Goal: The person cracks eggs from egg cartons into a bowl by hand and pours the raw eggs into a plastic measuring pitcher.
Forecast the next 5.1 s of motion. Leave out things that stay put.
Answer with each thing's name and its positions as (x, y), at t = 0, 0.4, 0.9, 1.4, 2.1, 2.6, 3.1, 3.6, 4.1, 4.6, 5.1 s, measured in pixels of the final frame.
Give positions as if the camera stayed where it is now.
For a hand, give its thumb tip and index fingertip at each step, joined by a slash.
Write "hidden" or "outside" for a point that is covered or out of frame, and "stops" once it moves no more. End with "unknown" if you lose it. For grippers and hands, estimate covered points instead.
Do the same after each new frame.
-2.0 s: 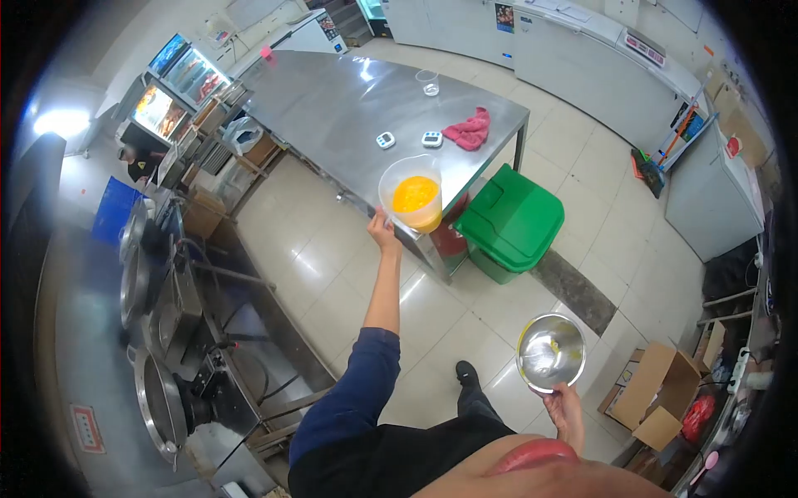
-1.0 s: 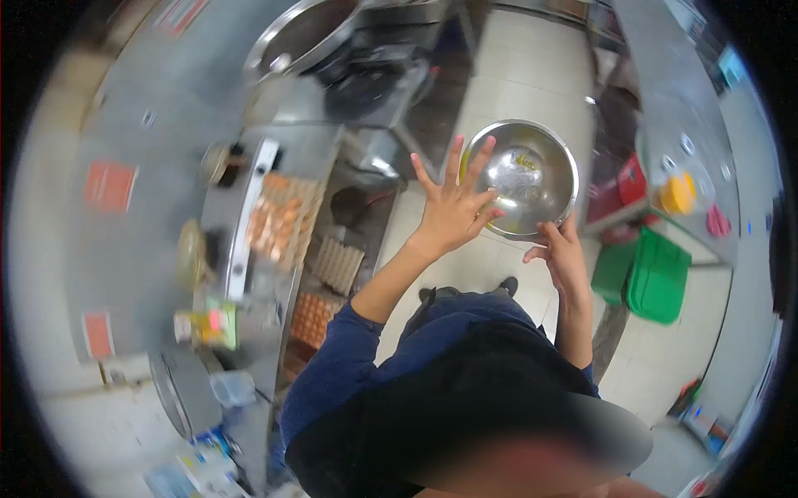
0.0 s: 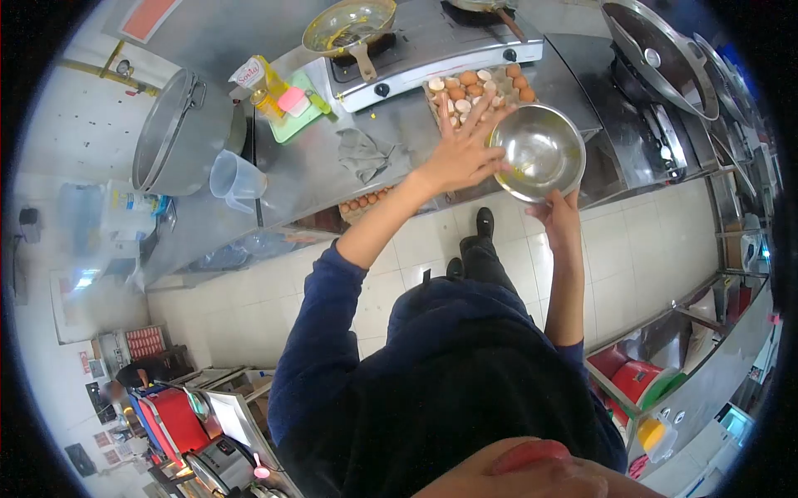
stainless steel bowl: (537, 153) (560, 86) (420, 125) (398, 126) stops
brown egg: (526, 95) (526, 95) (526, 95) (526, 95) (526, 95) (554, 94) (558, 98) (471, 76) (402, 94) (404, 111) (415, 113)
brown egg: (520, 82) (520, 82) (520, 82) (520, 82) (520, 82) (517, 78) (514, 73) (449, 87) (388, 109) (384, 111) (392, 107)
left hand: (508, 171)/(494, 160) (474, 104)/(466, 99) (355, 167)/(350, 161) (362, 158)/(360, 154) (437, 112)/(442, 105) (518, 78)/(527, 73) (523, 95)/(530, 83) (442, 84)/(451, 91) (377, 103)/(389, 110) (388, 116)/(381, 104) (385, 121)/(386, 94)
right hand: (548, 191)/(562, 168) (573, 110)/(587, 97) (453, 128)/(447, 131) (414, 136)/(426, 149) (521, 96)/(531, 86) (554, 90)/(550, 94) (565, 96)/(557, 100) (467, 82)/(476, 66) (397, 99)/(398, 92) (390, 115)/(399, 106) (402, 117)/(405, 110)

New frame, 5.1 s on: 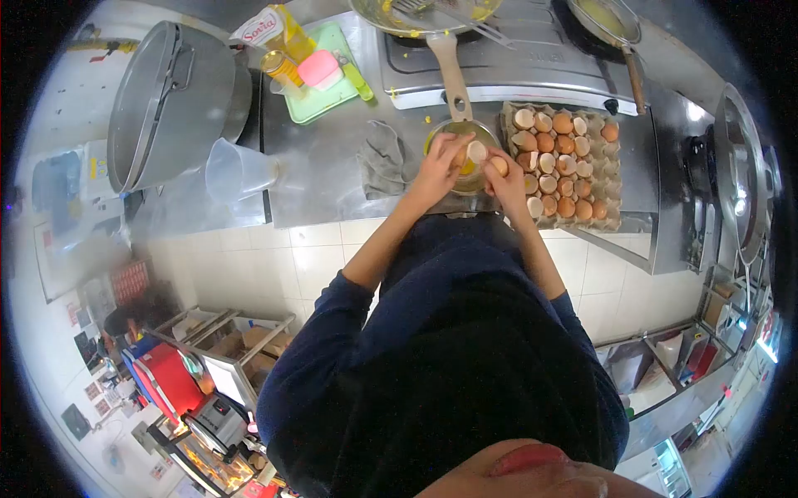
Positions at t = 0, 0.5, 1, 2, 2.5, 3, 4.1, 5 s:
brown egg: (497, 166) (613, 199) (636, 218) (526, 155) (492, 165) (486, 166) (661, 243) (631, 217)
brown egg: (473, 151) (596, 157) hidden hidden hidden hidden hidden hidden
brown egg: (610, 131) (610, 131) (607, 122) (484, 155) (466, 159) (466, 150) (620, 165) hidden
left hand: (460, 169)/(474, 139) (588, 180)/(608, 158) (611, 138)/(617, 125) (473, 149)/(479, 152) (461, 158)/(465, 157) (468, 163)/(473, 140) (621, 176)/(620, 159) (556, 151)/(555, 139)
right hand: (482, 167)/(484, 151) (600, 188)/(611, 183) (631, 205)/(629, 203) (518, 157)/(525, 135) (475, 167)/(479, 153) (476, 168)/(483, 147) (650, 231)/(657, 220) (631, 212)/(631, 208)

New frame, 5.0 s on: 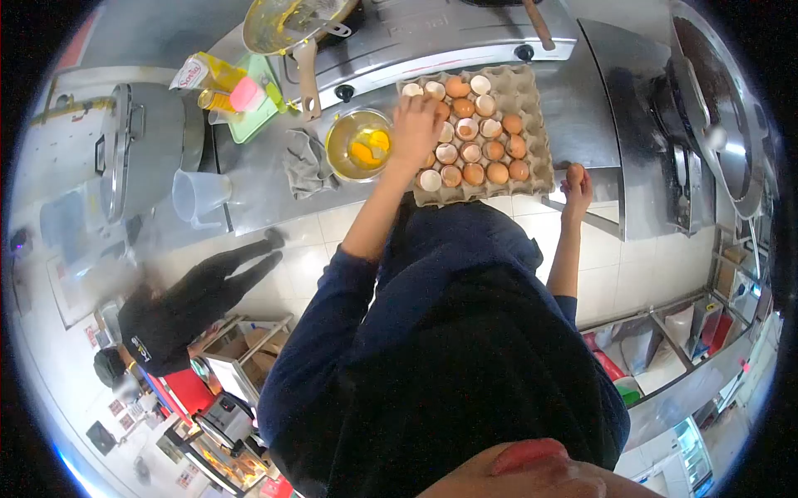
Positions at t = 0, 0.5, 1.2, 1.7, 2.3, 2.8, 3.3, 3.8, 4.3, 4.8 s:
brown egg: (575, 174) (572, 164) (574, 147) (554, 142) (518, 138) (508, 128) (485, 126) (367, 150) (339, 156) (353, 152)
brown egg: (441, 111) (440, 104) (437, 95) (453, 104) (467, 112) (468, 120) (444, 125) (340, 151) (319, 152) (331, 142)
left hand: (439, 117)/(436, 105) (444, 105)/(438, 96) (447, 103)/(432, 83) (439, 101)/(454, 87) (456, 111)/(471, 103) (461, 122)/(481, 119) (432, 125)/(436, 116) (342, 168)/(329, 145) (318, 168)/(305, 140) (324, 160)/(318, 134)
right hand: (572, 169)/(576, 165) (575, 160)/(573, 156) (575, 144)/(577, 138) (560, 141)/(556, 134) (511, 146)/(513, 128) (495, 135)/(513, 108) (457, 126)/(461, 100) (349, 158)/(349, 137) (326, 161)/(328, 138) (335, 151)/(338, 136)

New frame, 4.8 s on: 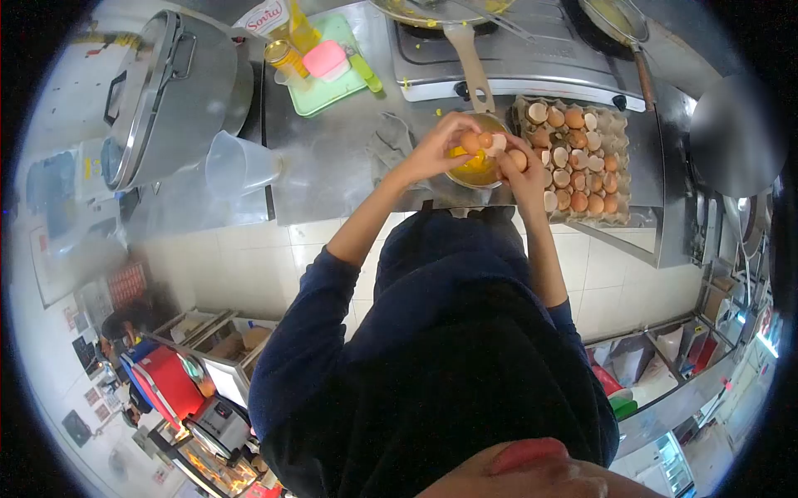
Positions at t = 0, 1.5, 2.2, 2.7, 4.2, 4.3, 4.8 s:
brown egg: (516, 161) (634, 204) (584, 181) (491, 161) (622, 150) (609, 145) (609, 141)
left hand: (472, 159)/(480, 130) (488, 160)/(484, 152) (599, 201)/(603, 170) (492, 173)/(485, 156) (554, 179)/(547, 147) (561, 180)/(549, 155) (541, 157)/(529, 151)
right hand: (498, 154)/(497, 138) (631, 206)/(647, 198) (618, 180)/(599, 174) (500, 177)/(506, 149) (612, 150)/(625, 146) (610, 150)/(631, 149) (630, 162)/(630, 154)

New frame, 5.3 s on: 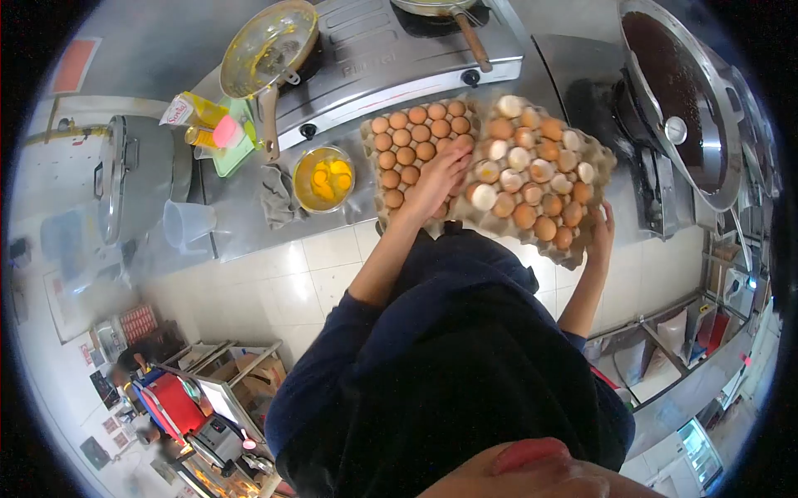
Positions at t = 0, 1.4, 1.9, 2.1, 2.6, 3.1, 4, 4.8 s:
cardboard egg tray with eggshells: (534, 178) (545, 137) stops
brown egg: hidden hidden (437, 185) (406, 185) (325, 187) (303, 180) (494, 157) (586, 146)
brown egg: hidden (478, 202) (463, 185) (408, 182) (347, 183) (322, 188) hidden hidden
left hand: (452, 151)/(464, 145) (463, 210)/(469, 195) (428, 180)/(439, 182) (392, 174)/(410, 177) (310, 181)/(324, 177) (303, 191)/(299, 171) (348, 171)/(344, 152) (383, 194)/(387, 179)
right hand: (591, 208)/(596, 197) (484, 214)/(478, 193) (462, 197)/(469, 169) (414, 197)/(410, 171) (331, 192)/(338, 175) (311, 191)/(315, 171) (487, 164)/(489, 164) (578, 147)/(581, 143)

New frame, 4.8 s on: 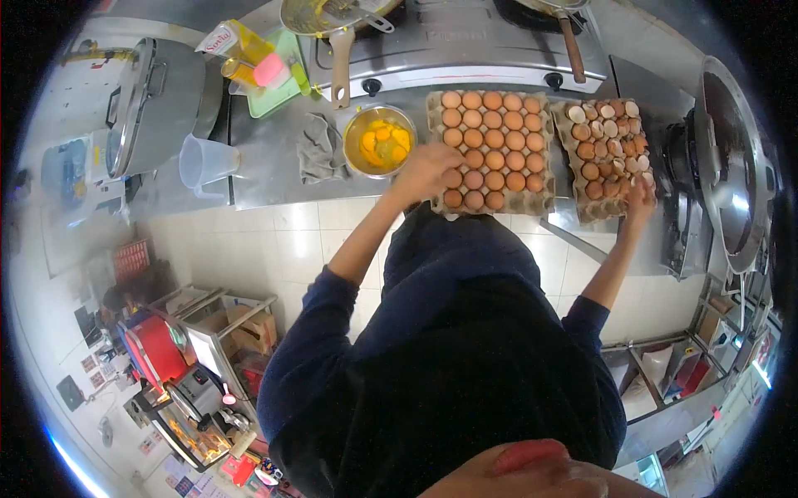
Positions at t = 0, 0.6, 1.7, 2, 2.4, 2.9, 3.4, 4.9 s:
brown egg: hidden (567, 196) (411, 146) (386, 143) (376, 147) (398, 155) (557, 215) (540, 166)
brown egg: (495, 200) (494, 198) (386, 141) (369, 129) (361, 134) (386, 139) (563, 190) hidden
left hand: (452, 173)/(461, 159) (499, 211)/(506, 204) (367, 130)/(380, 125) (360, 146)/(359, 121) (348, 148)/(346, 120) (375, 153)/(378, 125) (550, 204)/(570, 180) (479, 209)/(484, 190)
right hand: (638, 179)/(639, 175) (572, 184)/(570, 174) (387, 150)/(399, 137) (367, 142)/(381, 127) (362, 146)/(374, 129) (378, 149)/(394, 135) (567, 204)/(563, 196) (547, 162)/(535, 152)

